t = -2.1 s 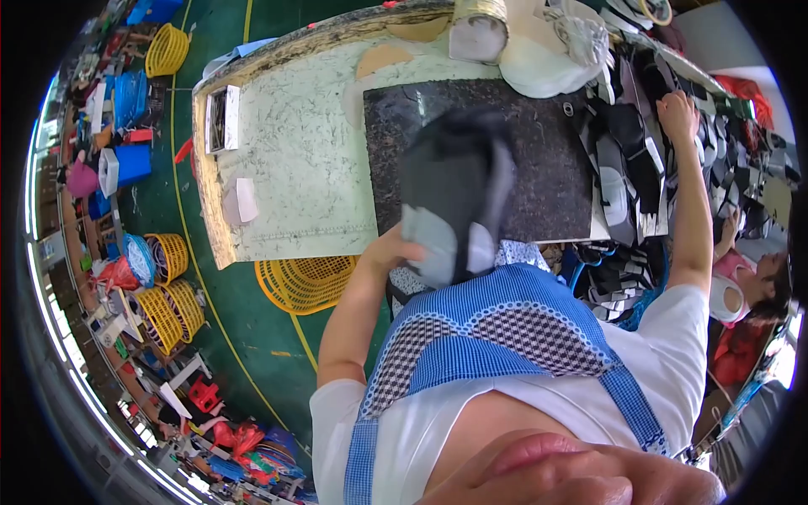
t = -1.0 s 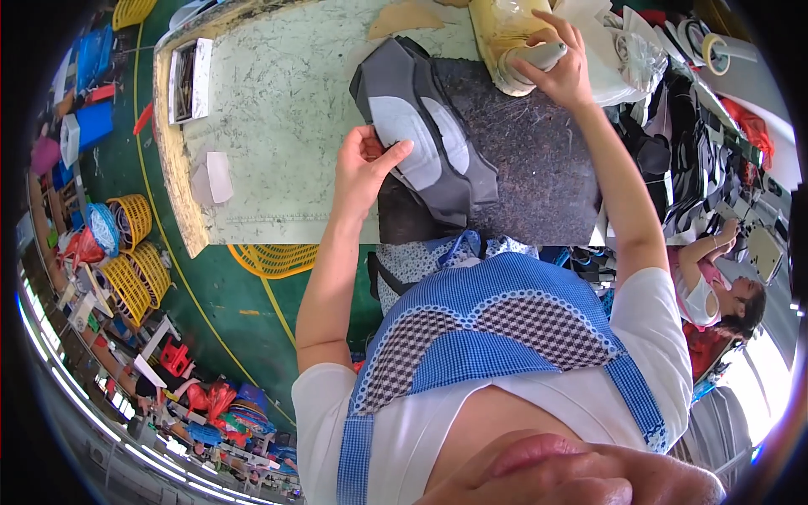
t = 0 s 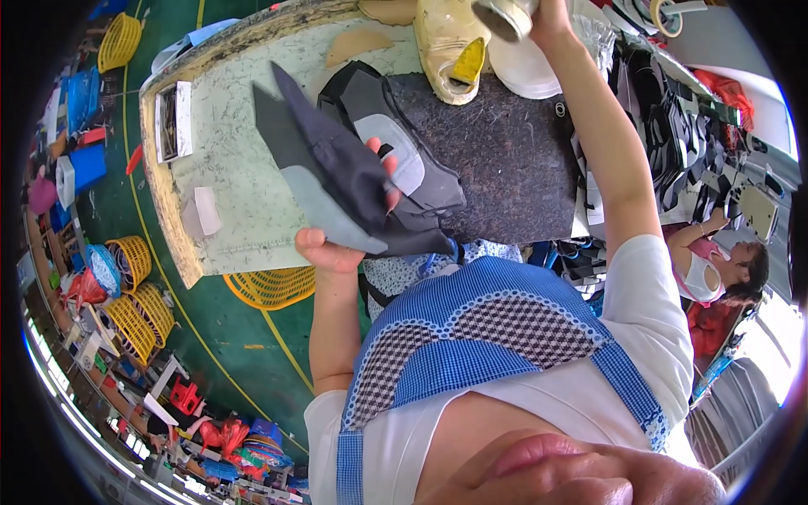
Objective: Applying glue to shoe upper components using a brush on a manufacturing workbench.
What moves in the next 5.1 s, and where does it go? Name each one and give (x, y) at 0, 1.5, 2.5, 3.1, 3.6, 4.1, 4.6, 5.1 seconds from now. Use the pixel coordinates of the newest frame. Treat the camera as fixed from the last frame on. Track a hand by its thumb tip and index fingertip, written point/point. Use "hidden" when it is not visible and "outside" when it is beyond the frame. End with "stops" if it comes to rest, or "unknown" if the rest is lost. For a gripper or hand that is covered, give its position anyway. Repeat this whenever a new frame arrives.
yellow glue brush: (467, 63) (435, 112) (473, 145) (468, 152) (465, 164) (557, 166) (561, 173) (473, 75)
black and grey shoe upper: (338, 177) (388, 158) (385, 155) (387, 146) (389, 148) (380, 152) (320, 164) (269, 88)
left hand: (321, 224)/(350, 138) (379, 156)/(383, 157) (376, 155)/(378, 155) (369, 142)/(374, 149) (361, 141)/(374, 147) (344, 151)/(359, 147) (261, 156)/(278, 138) (249, 126)/(255, 124)
right hand: outside (435, 81)/(437, 89) (466, 124)/(472, 124) (479, 149)/(484, 144) (468, 168)/(475, 152) (587, 166)/(578, 167) (592, 169)/(583, 169) (490, 67)/(485, 60)

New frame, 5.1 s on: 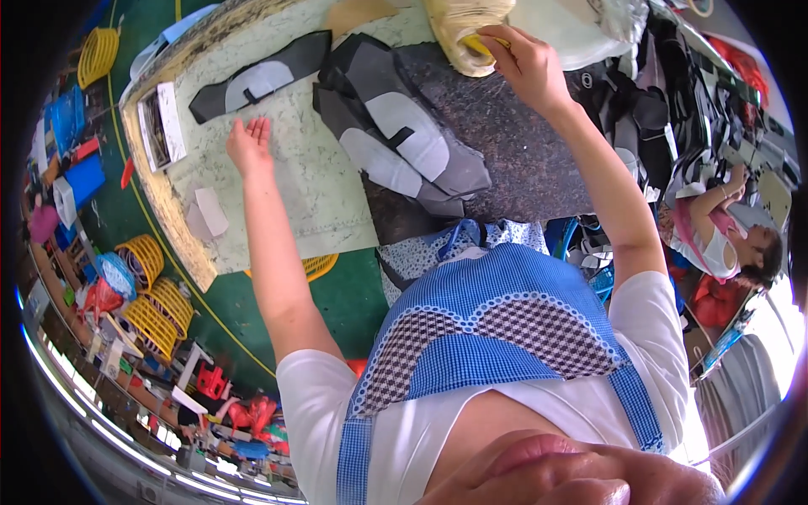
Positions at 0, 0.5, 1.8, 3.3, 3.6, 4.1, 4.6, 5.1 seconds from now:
yellow glue brush: (484, 44) (404, 34) (476, 139) (494, 42) (525, 69) (334, 59) (509, 114) (539, 96)
black and grey shoe upper: (407, 126) (404, 134) (399, 132) (257, 93) stops
black and grey shoe upper: (376, 160) (376, 160) (376, 160) (385, 158) (372, 161) (375, 153) (367, 167) (409, 165)
left hand: (241, 122)/(247, 118) (402, 132)/(361, 109) (367, 111)/(376, 104) (358, 153)/(337, 146) (372, 163)/(348, 155) (375, 156)/(334, 135) (375, 171)/(343, 149) (384, 151)/(368, 134)
right hand: (505, 38)/(497, 29) (401, 38)/(417, 35) (477, 139)/(472, 124) (508, 34)/(503, 29) (547, 45)/(529, 53) (328, 61)/(348, 49) (519, 106)/(517, 106) (556, 84)/(548, 91)

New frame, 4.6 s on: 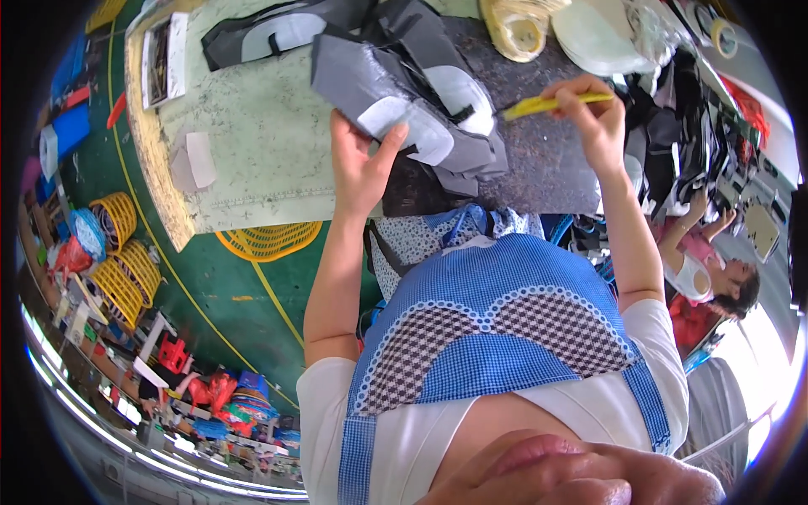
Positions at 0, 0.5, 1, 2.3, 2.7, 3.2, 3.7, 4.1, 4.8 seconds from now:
yellow glue brush: (549, 104) (578, 93) (450, 24) (489, 109) (403, 20) outside (536, 33) (462, 40) (528, 131)
black and grey shoe upper: (404, 122) (441, 129) (435, 121) (397, 162) (271, 80) (284, 48) stops
black and grey shoe upper: hidden hidden hidden (460, 97) (460, 97) (460, 97) (450, 106) (445, 112) (454, 107)
left hand: (407, 130)/(374, 102) (421, 112)/(404, 93) (431, 111)/(415, 99) (345, 146)/(357, 119) (226, 102)/(219, 103) (253, 83)/(217, 97) (439, 81)/(394, 58) (426, 101)/(413, 104) (422, 89)/(412, 75)
right hand: (562, 98)/(557, 98) (596, 87)/(586, 91) (455, 26)/(469, 30) (494, 118)/(477, 101) (364, 35)/(381, 28) outside (559, 24)/(549, 20) (466, 31)/(468, 39) (524, 127)/(526, 122)

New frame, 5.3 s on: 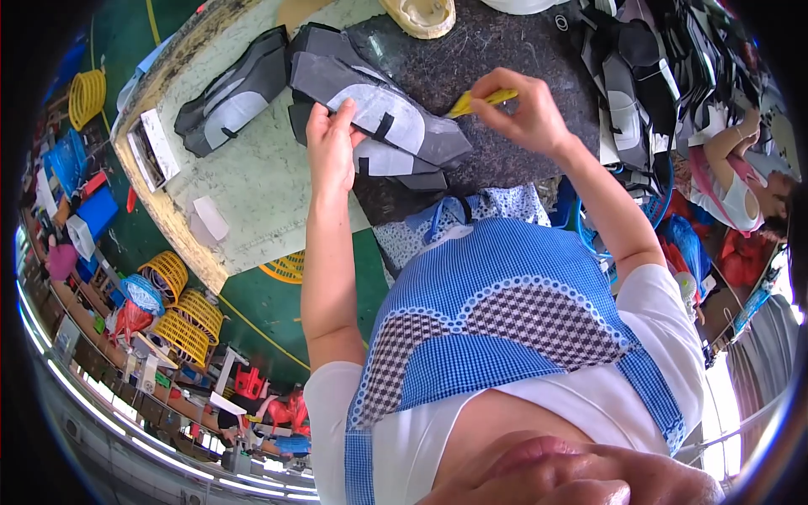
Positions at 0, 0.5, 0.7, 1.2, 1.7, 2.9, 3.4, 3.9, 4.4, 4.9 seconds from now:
yellow glue brush: (480, 101) (457, 109) (415, 97) (383, 114) (282, 63) (491, 9) (345, 16) (440, 101) (434, 83) (448, 93)
black and grey shoe upper: (381, 114) (377, 116) (357, 143) (278, 198) (253, 120) (244, 126) stops
black and grey shoe upper: hidden hidden hidden hidden hidden (363, 127) (369, 107) (363, 103) (364, 103) (321, 177)
left hand: (351, 98)/(351, 90) (336, 103)/(351, 95) (297, 156)/(314, 123) (244, 220)/(247, 199) (229, 135)/(198, 155) (346, 124)/(335, 105) (355, 98)/(347, 91) (346, 91)/(331, 88) (335, 90)/(338, 85) (293, 184)/(287, 166)
right hand: (480, 110)/(482, 102) (455, 110)/(440, 95) (424, 104)/(400, 95) (366, 151)/(378, 135) (296, 71)/(296, 56) outside (344, 15)/(363, 12) (443, 94)/(450, 91) (431, 93)/(438, 86) (419, 73)/(408, 67)

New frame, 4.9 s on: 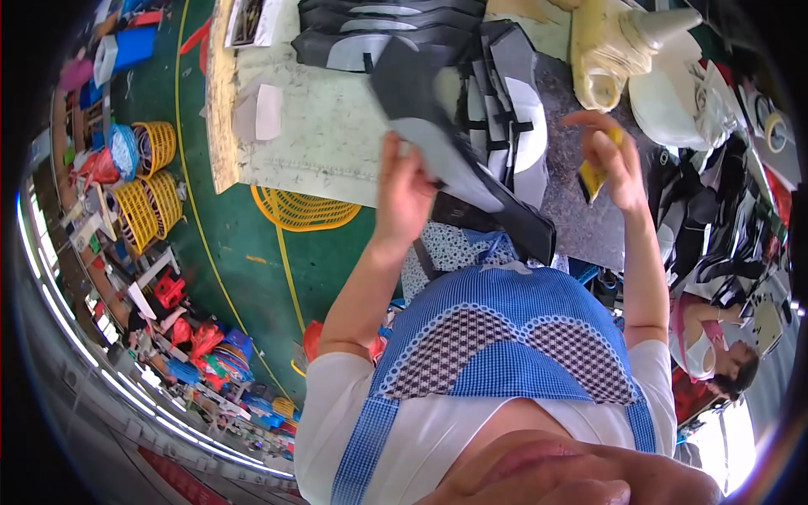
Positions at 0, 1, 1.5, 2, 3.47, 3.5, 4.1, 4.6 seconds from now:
yellow glue brush: (597, 167) (616, 114) (622, 93) (554, 75) (582, 161) (591, 163) (503, 101) (570, 99)
black and grey shoe upper: (444, 154) (376, 31) (364, 27) stops
black and grey shoe upper: (526, 116) (526, 116) (522, 120) (511, 125) (515, 124) (514, 124) (363, 116) (365, 54)
left hand: (414, 142)/(415, 121) (350, 40)/(334, 46) (504, 89)/(469, 69) (504, 117)/(468, 71) (496, 94)/(488, 88) (496, 96)/(490, 87) (308, 110)/(333, 69) (339, 54)/(293, 55)
right hand: (593, 139)/(577, 124) (459, 10)/outside (632, 91)/(628, 85) (565, 69)/(563, 73) (583, 162)/(584, 150) (594, 162)/(594, 148) (474, 116)/(478, 104) (436, 28)/(439, 18)

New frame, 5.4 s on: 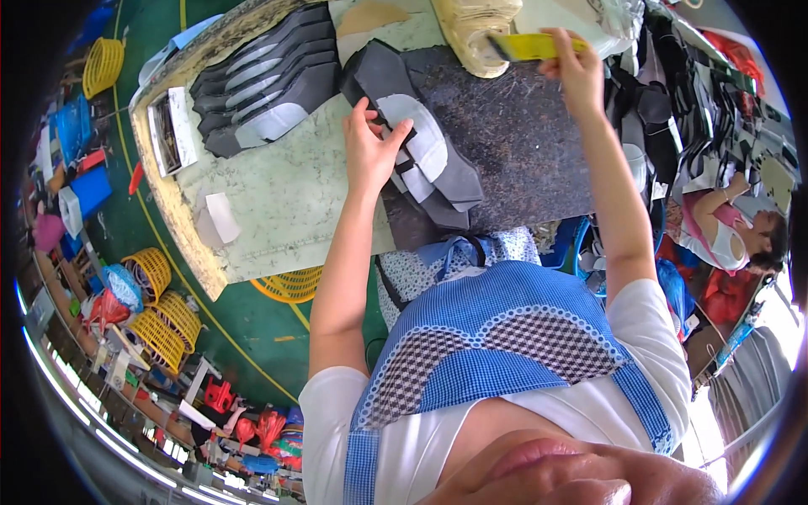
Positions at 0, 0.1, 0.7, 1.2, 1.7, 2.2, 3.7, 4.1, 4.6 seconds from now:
yellow glue brush: (535, 47) (524, 78) (466, 79) (453, 116) (498, 172) (447, 138) (549, 53) (526, 73) (483, 150)
black and grey shoe upper: (417, 133) (413, 134) (414, 133) (417, 136) (414, 136) (416, 126) (271, 147) stops
black and grey shoe upper: hidden hidden hidden hidden hidden hidden (407, 161) (425, 154) (422, 159)
left hand: (411, 124)/(368, 103) (410, 129)/(369, 107) (410, 130)/(368, 109) (406, 129)/(381, 120) (407, 128)/(379, 112) (400, 113)/(397, 113) (402, 154)/(368, 140) (422, 145)/(379, 131) (416, 149)/(389, 140)
right hand: (547, 41)/(535, 42) (539, 57)/(524, 61) (466, 70)/(466, 75) (471, 107)/(473, 115) (491, 170)/(499, 169) (459, 150)/(462, 139) (552, 35)/(546, 33) (541, 55)/(525, 60) (480, 139)/(487, 142)

